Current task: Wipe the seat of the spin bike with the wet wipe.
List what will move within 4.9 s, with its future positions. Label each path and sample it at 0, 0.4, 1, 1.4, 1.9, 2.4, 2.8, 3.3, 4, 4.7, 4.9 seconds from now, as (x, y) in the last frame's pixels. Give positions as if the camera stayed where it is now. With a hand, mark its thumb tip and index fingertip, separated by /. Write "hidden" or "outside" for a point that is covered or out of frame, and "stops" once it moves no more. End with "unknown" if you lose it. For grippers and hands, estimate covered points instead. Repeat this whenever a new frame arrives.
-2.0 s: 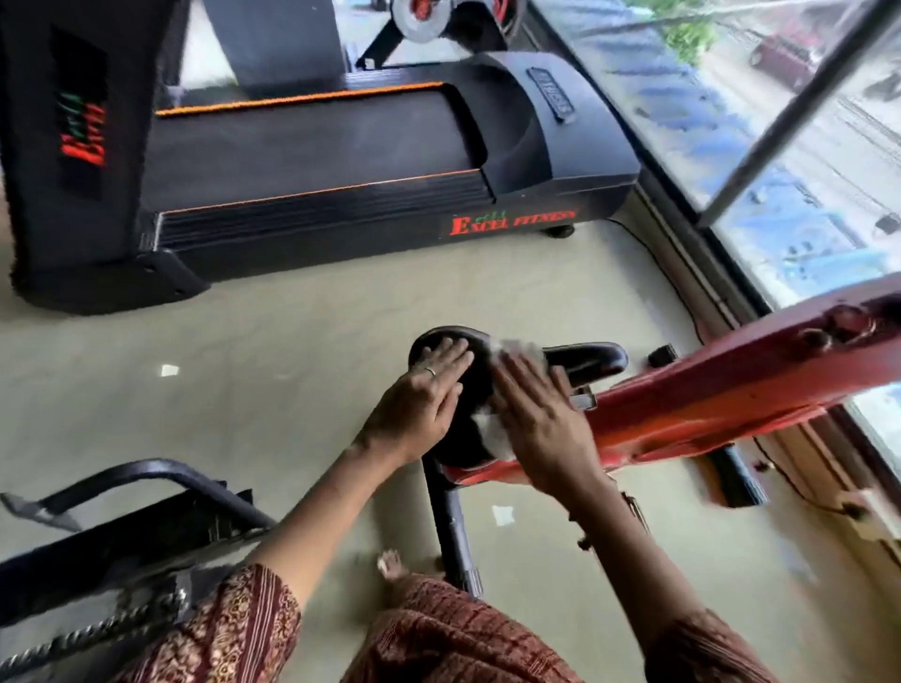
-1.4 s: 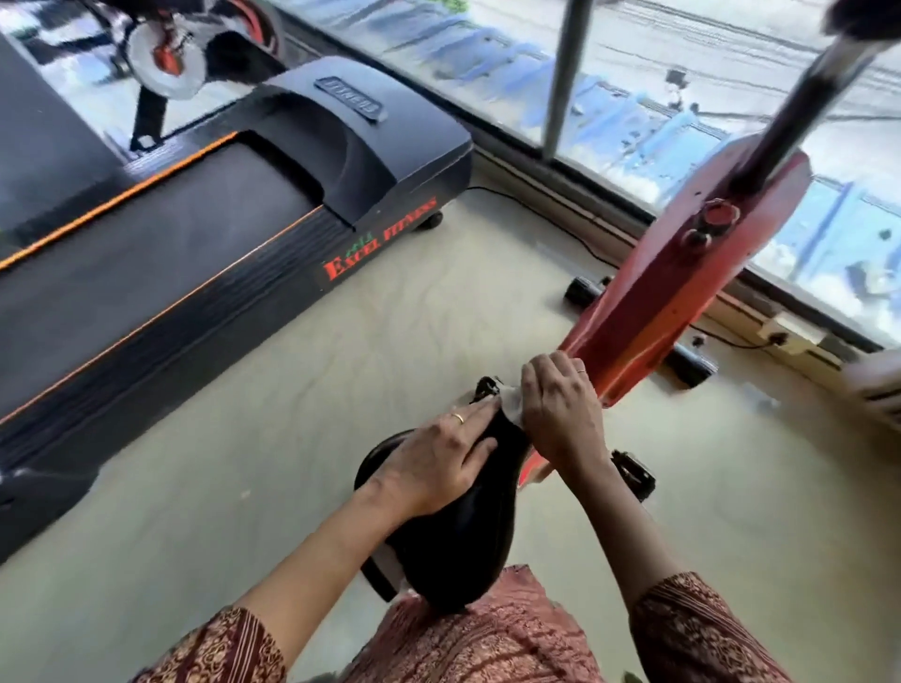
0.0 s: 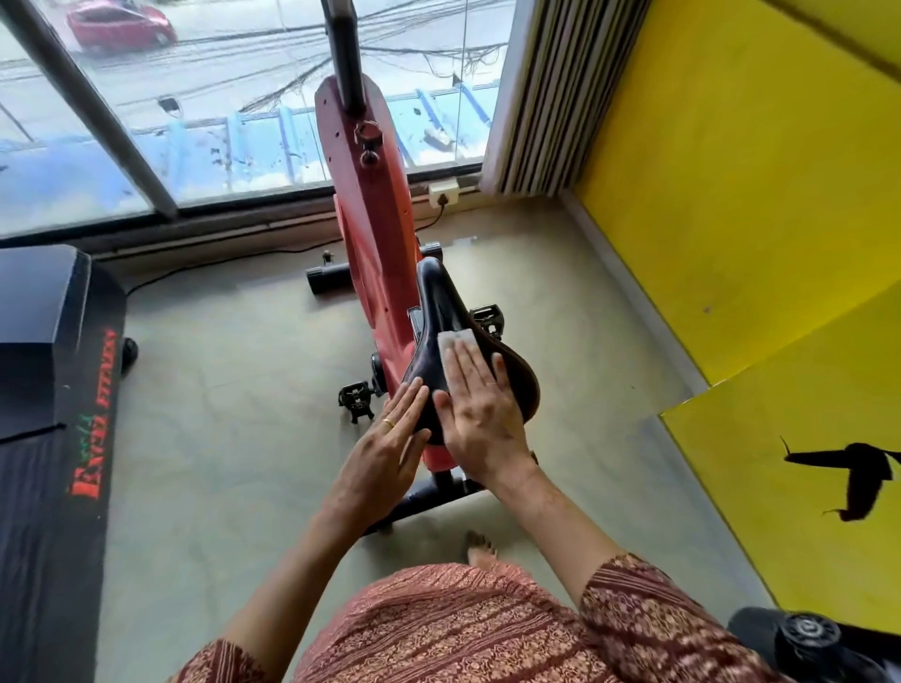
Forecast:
white wet wipe: (456, 346) (512, 371) (487, 403) (485, 393) (485, 373) (474, 372) (454, 318) (444, 293) (449, 339) (362, 393) (291, 334)
left hand: (427, 428)/(422, 384) (418, 442)/(411, 398) (427, 438)/(419, 398) (430, 429)/(421, 392) (449, 400)/(433, 366) (457, 371)/(433, 338) (454, 365)/(429, 335) (439, 332)/(420, 292) (439, 343)/(423, 308) (335, 366)/(353, 359) (222, 301)/(262, 301)
right hand: (434, 393)/(445, 349) (495, 398)/(506, 352) (520, 437)/(487, 402) (514, 423)/(495, 390) (487, 421)/(485, 376) (469, 342)/(468, 313) (460, 350)/(437, 317) (443, 301)/(442, 258) (452, 313)/(452, 323) (370, 371)/(368, 369) (308, 316)/(293, 310)

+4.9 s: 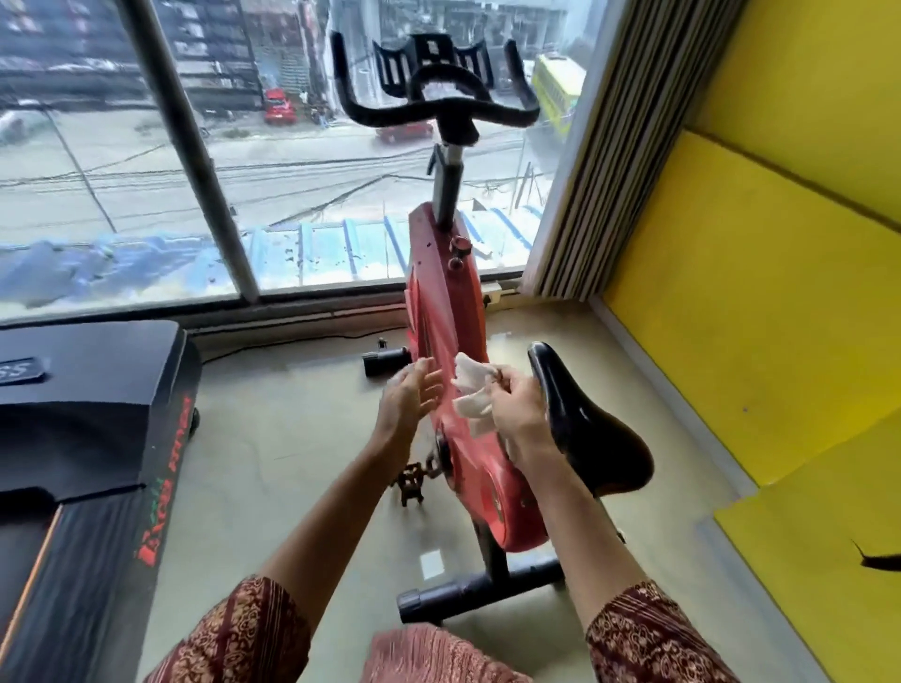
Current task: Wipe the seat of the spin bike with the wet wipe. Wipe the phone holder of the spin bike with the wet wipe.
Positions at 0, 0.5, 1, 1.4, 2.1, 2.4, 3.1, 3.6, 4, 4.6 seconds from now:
white wet wipe: (473, 390) (403, 270) (395, 112) (392, 63) (433, 31) (433, 33) (431, 40) (429, 44) (432, 37) (471, 29)
left hand: (425, 362)/(446, 364) (332, 241)/(353, 244) (345, 88)/(362, 93) (360, 48)/(371, 48) (396, 23)/(404, 28) (406, 22)/(414, 23) (412, 25)/(422, 34) (415, 41)/(417, 30) (416, 42)/(417, 28) (439, 24)/(441, 4)
right hand: (488, 376)/(476, 372) (411, 259)/(412, 244) (399, 113)/(406, 95) (400, 63)/(399, 51) (434, 24)/(440, 9) (430, 46)/(416, 40) (430, 59)/(419, 40) (443, 51)/(427, 38) (447, 45)/(429, 30) (466, 30)/(461, 21)

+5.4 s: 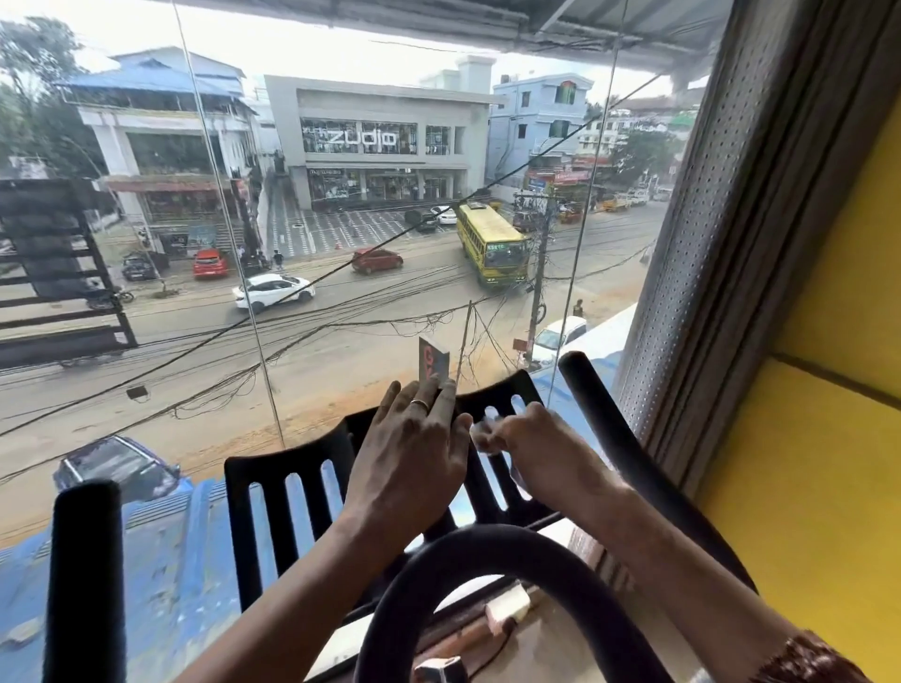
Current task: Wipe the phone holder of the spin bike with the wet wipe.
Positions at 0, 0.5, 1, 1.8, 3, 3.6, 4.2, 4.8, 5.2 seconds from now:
white wet wipe: (486, 431) (505, 455) (529, 483) (418, 443) (300, 617) hidden hidden hidden (446, 525)
left hand: (469, 410)/(451, 368) (469, 405)/(454, 356) (470, 404)/(453, 354) (354, 452)/(354, 397) (242, 493)/(234, 437) (242, 493)/(231, 436) (241, 499)/(229, 439) (237, 502)/(225, 441) (341, 548)/(356, 462)
right hand: (514, 440)/(481, 444) (538, 449)/(509, 415) (534, 469)/(524, 464) (416, 442)/(395, 409) (341, 572)/(330, 607) (320, 515)/(300, 511) (300, 585)/(281, 597) (295, 573)/(273, 566) (436, 533)/(423, 488)

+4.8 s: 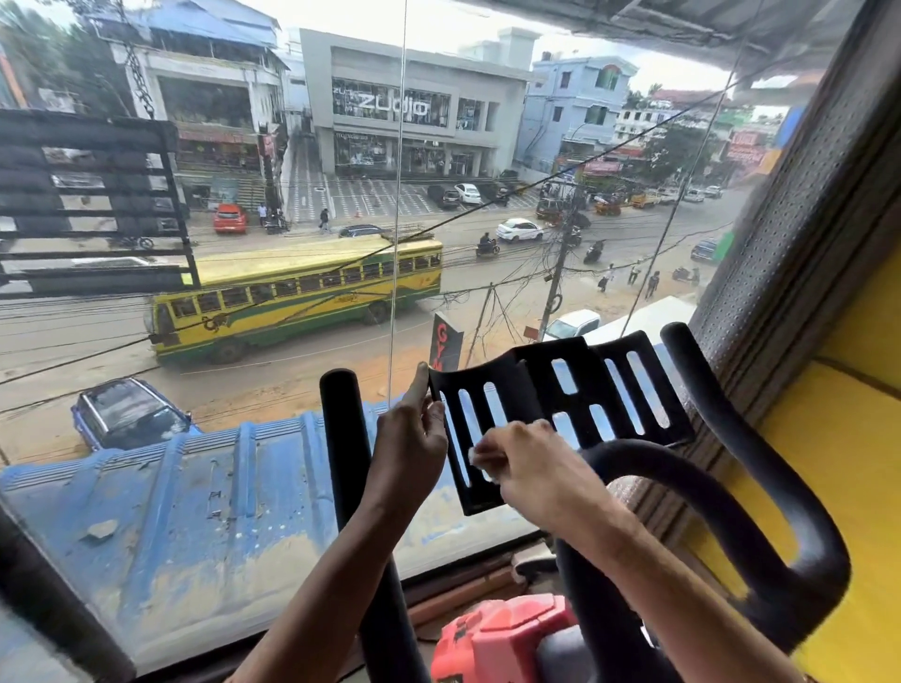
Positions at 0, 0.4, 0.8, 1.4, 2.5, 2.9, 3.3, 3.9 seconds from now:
white wet wipe: hidden (646, 419) (596, 469) (639, 473) (805, 546) (790, 598) (797, 582) (835, 577)
left hand: (435, 402)/(419, 356) (556, 431)/(571, 371) (591, 456)/(598, 401) (610, 465)/(626, 436) (680, 491)/(689, 455) (749, 520)/(737, 476) (829, 594)/(796, 538) (804, 595)/(767, 529)
right hand: (491, 456)/(468, 451) (641, 423)/(622, 395) (603, 481)/(571, 429) (643, 469)/(626, 413) (776, 546)/(762, 501) (840, 634)/(793, 572) (817, 581)/(773, 539) (863, 572)/(828, 550)

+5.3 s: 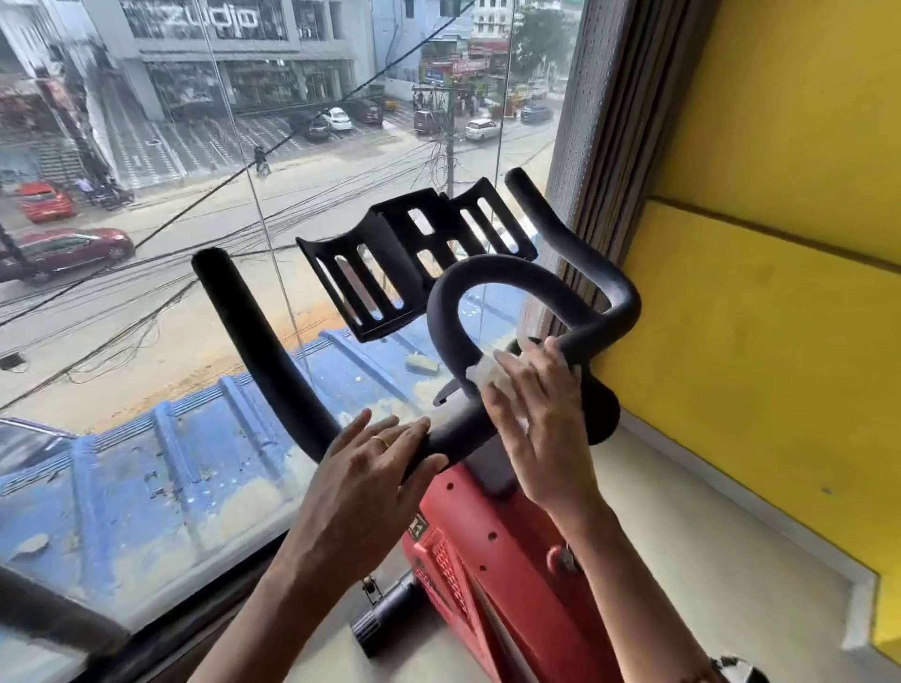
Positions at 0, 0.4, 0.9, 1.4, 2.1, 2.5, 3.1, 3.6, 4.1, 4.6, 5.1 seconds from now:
white wet wipe: (491, 377) (399, 453) (503, 351) (483, 353) (453, 354) (448, 390) (442, 281) (457, 257) (582, 297) (577, 428) (567, 440)
left hand: (442, 445)/(421, 425) (403, 475)/(397, 444) (407, 473)/(386, 428) (410, 299)/(396, 275) (416, 281)/(419, 266) (416, 282)/(416, 263) (420, 293)/(409, 253) (454, 295)/(434, 258) (550, 345)/(537, 314) (540, 390)/(536, 353) (538, 389)/(531, 353)
right hand: (493, 377)/(492, 352) (422, 454)/(418, 411) (507, 362)/(519, 323) (431, 343)/(413, 322) (484, 384)/(457, 366) (446, 404)/(427, 394) (469, 290)/(438, 263) (505, 269)/(462, 236) (601, 320)/(584, 289) (601, 436)/(577, 403) (591, 474)/(559, 435)

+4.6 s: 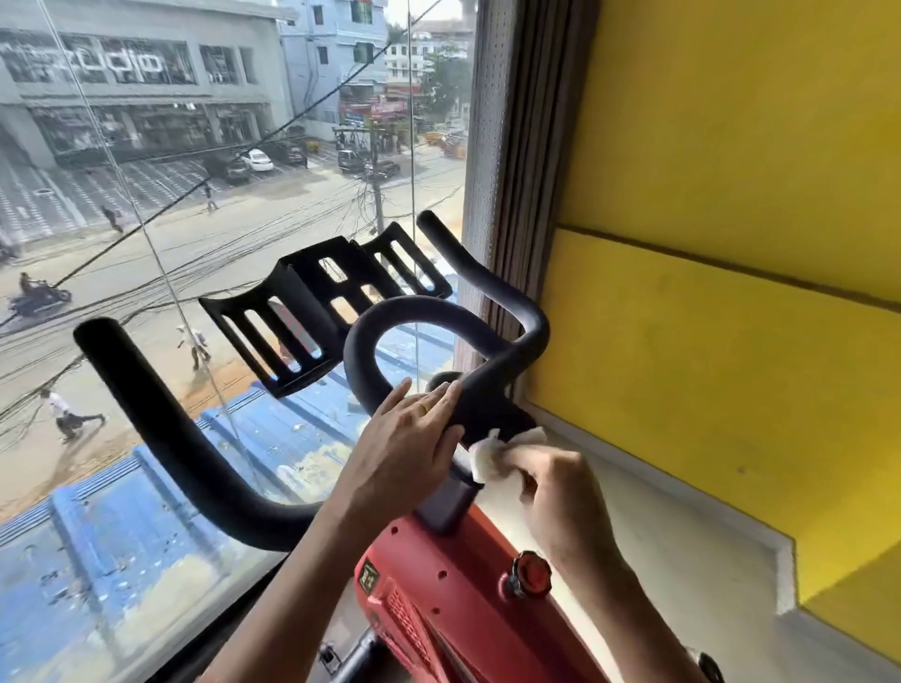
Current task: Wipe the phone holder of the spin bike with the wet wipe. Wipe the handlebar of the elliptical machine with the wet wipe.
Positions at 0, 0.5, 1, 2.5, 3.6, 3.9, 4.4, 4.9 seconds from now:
white wet wipe: (498, 455) (489, 468) (516, 437) (530, 483) hidden hidden hidden hidden
left hand: (457, 423)/(453, 387) (455, 424)/(449, 387) (456, 423)/(454, 387) (465, 457)/(471, 407) unknown
right hand: (521, 459)/(495, 431) (516, 498)/(481, 464) (522, 492)/(503, 441) (563, 495)/(545, 467) unknown

